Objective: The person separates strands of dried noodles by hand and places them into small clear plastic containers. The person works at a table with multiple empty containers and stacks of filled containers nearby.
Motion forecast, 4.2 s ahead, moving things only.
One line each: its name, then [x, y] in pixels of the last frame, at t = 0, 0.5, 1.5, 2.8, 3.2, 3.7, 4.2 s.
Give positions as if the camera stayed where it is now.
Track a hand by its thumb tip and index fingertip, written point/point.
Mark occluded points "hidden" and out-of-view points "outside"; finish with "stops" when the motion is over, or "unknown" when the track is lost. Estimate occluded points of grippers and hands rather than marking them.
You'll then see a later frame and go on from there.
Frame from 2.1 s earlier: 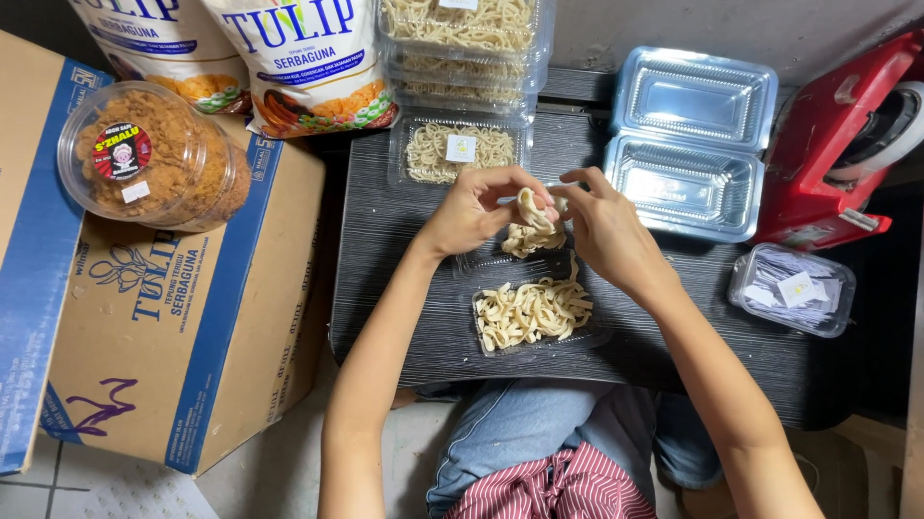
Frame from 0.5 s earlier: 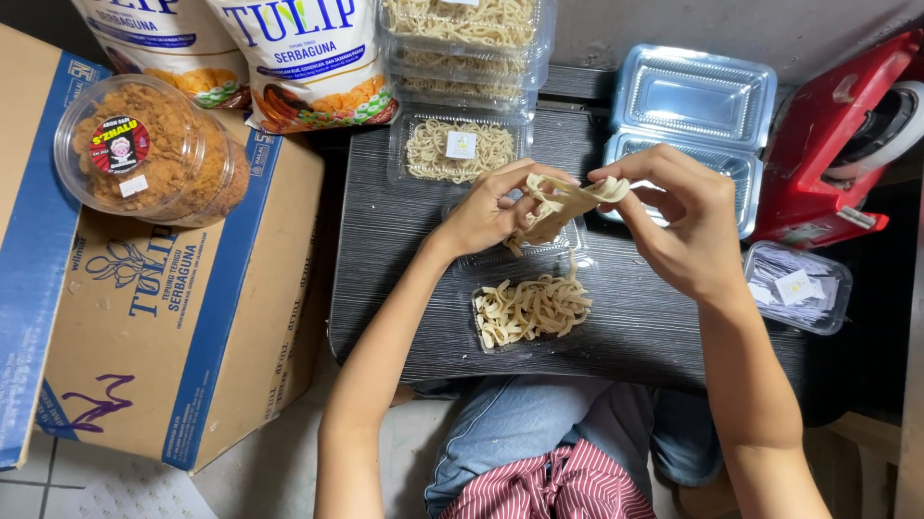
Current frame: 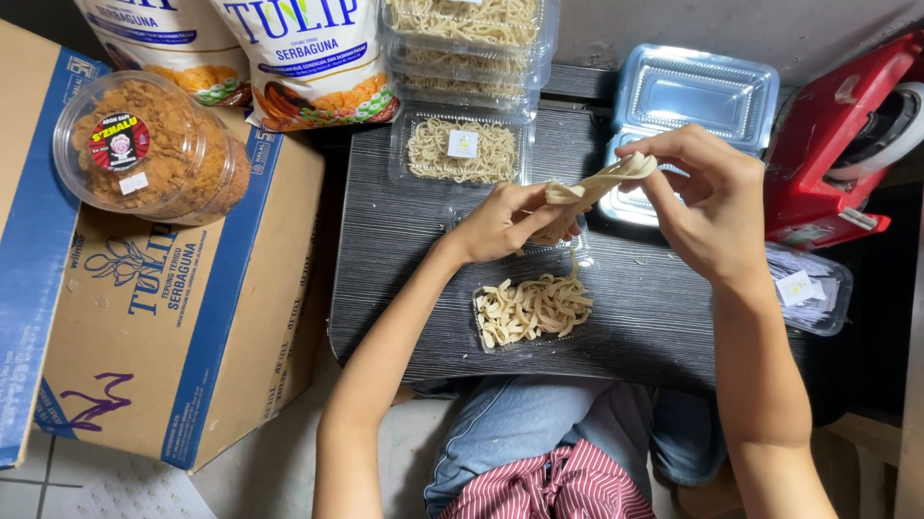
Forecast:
clump of pale noodles: [566, 206] [586, 210] [534, 229] [532, 220] [546, 236] [542, 237] [532, 238]
long flat noodle strands: hidden hidden [578, 271] [593, 319] [614, 325] [608, 297] [631, 266]
left hand: [562, 214]/[586, 200] [563, 237]/[579, 207] [541, 206]/[558, 196] [524, 159]/[533, 153] [521, 158]/[532, 152] [530, 240]/[567, 234] [564, 230]/[564, 220]
right hand: [629, 160]/[622, 152] [636, 179]/[631, 167] [587, 277]/[575, 278] [638, 371]/[623, 365] [659, 355]/[638, 352] [621, 285]/[616, 282] [652, 264]/[646, 250]

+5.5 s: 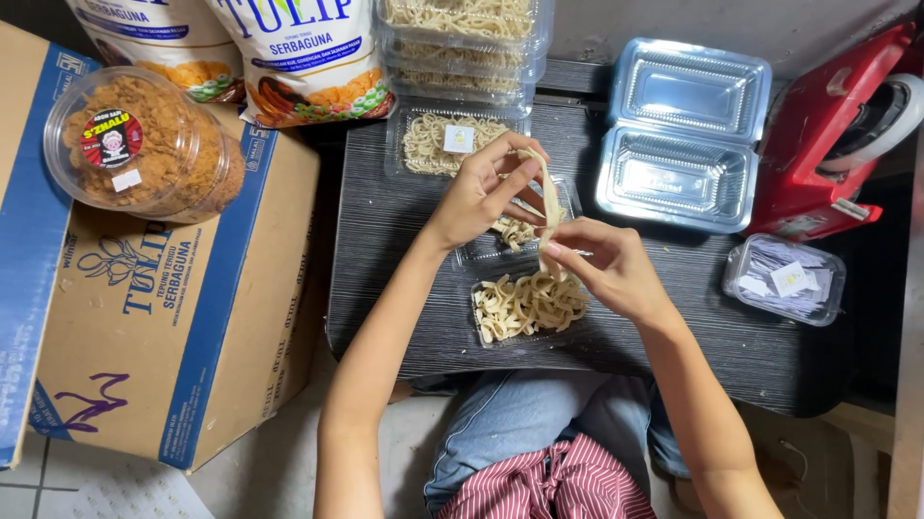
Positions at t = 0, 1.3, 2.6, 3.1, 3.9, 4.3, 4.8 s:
long flat noodle strands: [550, 216] [546, 221] [535, 160] [543, 233] [575, 257] [583, 258] [593, 261]
left hand: [536, 164]/[548, 155] [534, 153]/[524, 124] [488, 73]/[469, 56] [510, 135]/[514, 117] [538, 244]/[528, 245] [561, 247]/[543, 250] [574, 260]/[583, 258]
right hand: [547, 250]/[540, 236] [571, 299]/[563, 302] [579, 298]/[580, 284] [646, 286]/[627, 302] [683, 245]/[657, 260] [598, 274]/[632, 249] [597, 269]/[635, 237]

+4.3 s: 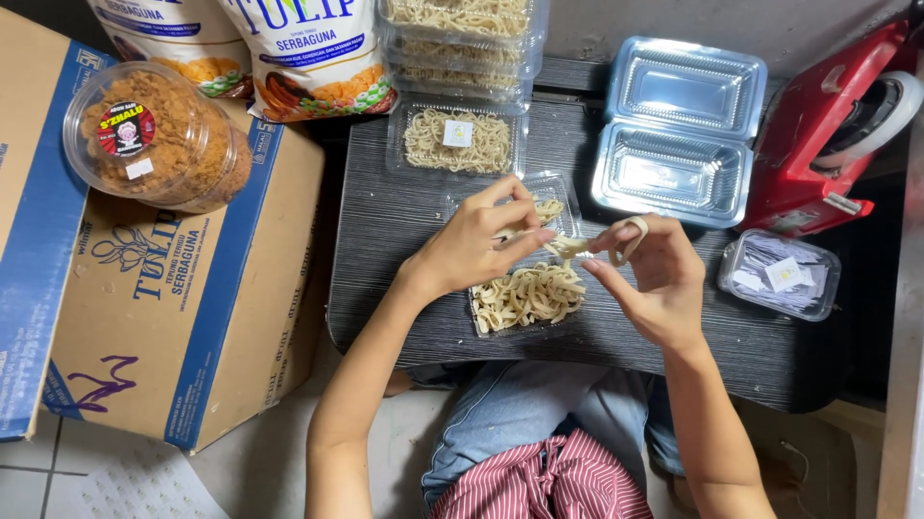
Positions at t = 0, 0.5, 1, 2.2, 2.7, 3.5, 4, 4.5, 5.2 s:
long flat noodle strands: [572, 247] [582, 249] [577, 258] [528, 254] [563, 229] [531, 191] [552, 220] [617, 188] [669, 195]
left hand: [550, 235]/[533, 238] [563, 248]/[573, 247] [556, 265]/[564, 264] [525, 209]/[533, 215] [519, 205]/[530, 189] [525, 232]/[522, 165] [529, 242]/[545, 183] [501, 246]/[521, 241] [528, 231]/[508, 203]
right hand: [587, 262]/[619, 237] [586, 257]/[621, 226] [582, 265]/[621, 229] [520, 300]/[562, 290] [590, 229]/[616, 208] [534, 248]/[529, 240] [578, 230]/[568, 236] [702, 156]/[680, 168] [750, 154]/[728, 170]

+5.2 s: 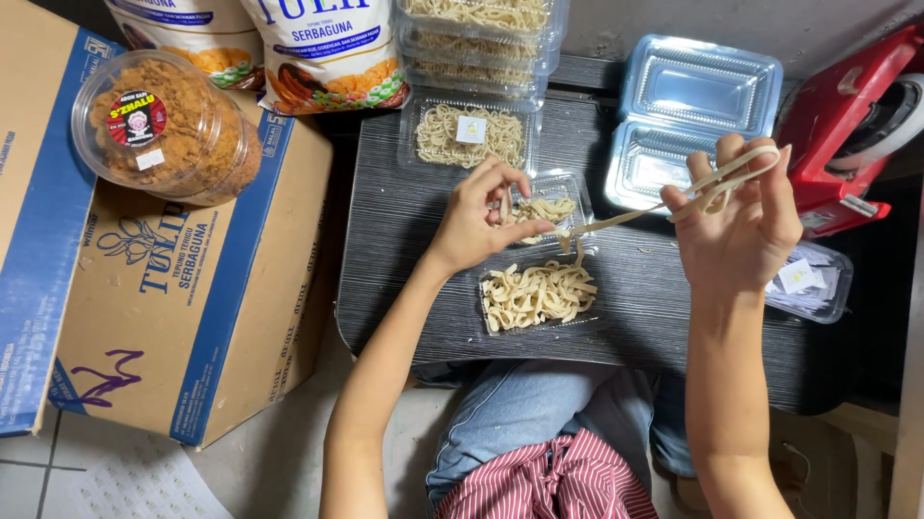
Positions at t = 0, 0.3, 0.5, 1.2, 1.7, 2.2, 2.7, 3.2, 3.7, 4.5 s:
long flat noodle strands: [693, 192] [710, 191] [729, 202] [803, 222] [843, 252] [615, 281] [565, 283] [544, 277] hidden hidden
left hand: [546, 227]/[526, 199] [543, 224]/[542, 215] [539, 213]/[534, 206] [553, 237]/[538, 232] [547, 222]/[530, 222] [544, 208]/[531, 221] [543, 207]/[532, 220] [544, 208]/[533, 221] [545, 208]/[535, 218] [573, 242]/[564, 267]
right hand: [778, 151]/[756, 167] [788, 164]/[768, 181] [814, 181]/[785, 195] [922, 199]/[873, 238] outside/[915, 261] [661, 268]/[643, 286] [585, 283]/[589, 278] [555, 285]/[553, 275] [575, 283]/[528, 261] [547, 272]/[556, 216]

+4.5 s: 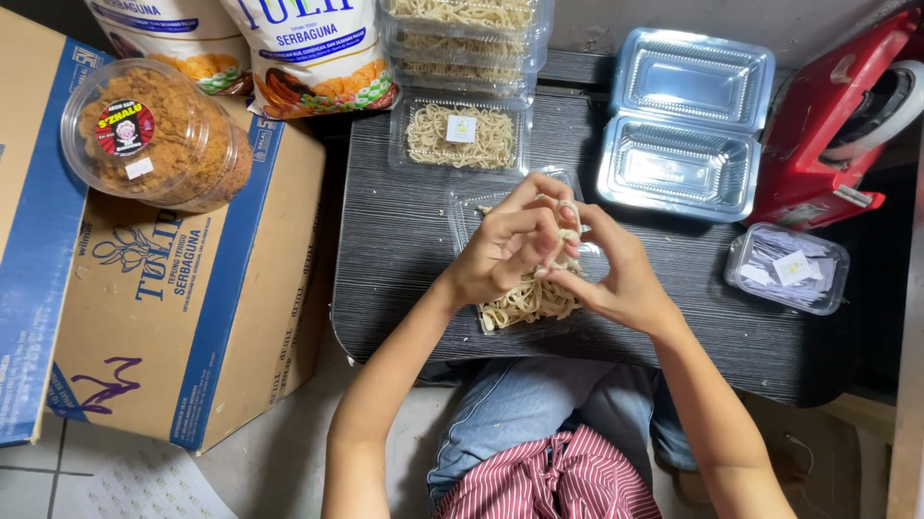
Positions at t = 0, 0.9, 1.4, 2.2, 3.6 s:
left hand: [560, 243]/[553, 267] [531, 319]/[534, 310] [519, 256]/[518, 236] [529, 227]/[528, 207] [543, 242]/[512, 224]
right hand: [538, 272]/[545, 216] [552, 315]/[554, 307] [543, 219]/[542, 195] [574, 187]/[573, 180] [530, 230]/[534, 178]

